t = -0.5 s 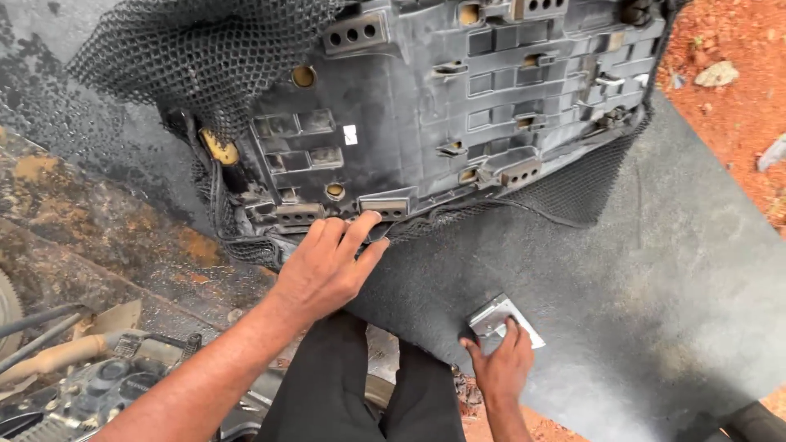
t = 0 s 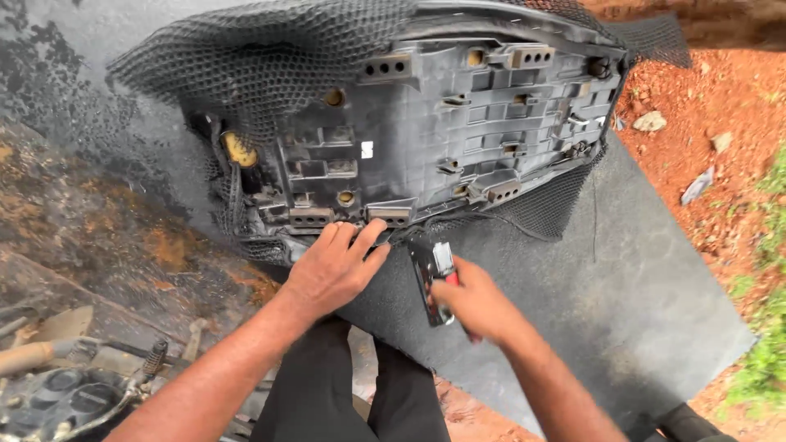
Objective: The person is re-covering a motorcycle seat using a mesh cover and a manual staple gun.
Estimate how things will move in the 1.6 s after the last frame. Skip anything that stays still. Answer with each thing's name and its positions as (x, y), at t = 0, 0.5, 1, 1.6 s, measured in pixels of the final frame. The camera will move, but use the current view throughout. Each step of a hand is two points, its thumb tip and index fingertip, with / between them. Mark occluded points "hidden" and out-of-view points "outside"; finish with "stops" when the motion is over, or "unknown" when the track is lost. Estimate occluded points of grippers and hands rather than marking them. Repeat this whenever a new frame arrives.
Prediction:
silver staple gun with red handle: (437, 280) (426, 260) (423, 265) (444, 328)
left hand: (367, 257)/(379, 239) (372, 246)/(372, 237) (368, 250)/(381, 237) (388, 268)/(411, 226)
right hand: (435, 288)/(430, 284) (412, 250)/(425, 270) (428, 265)/(414, 267) (432, 343)/(448, 330)

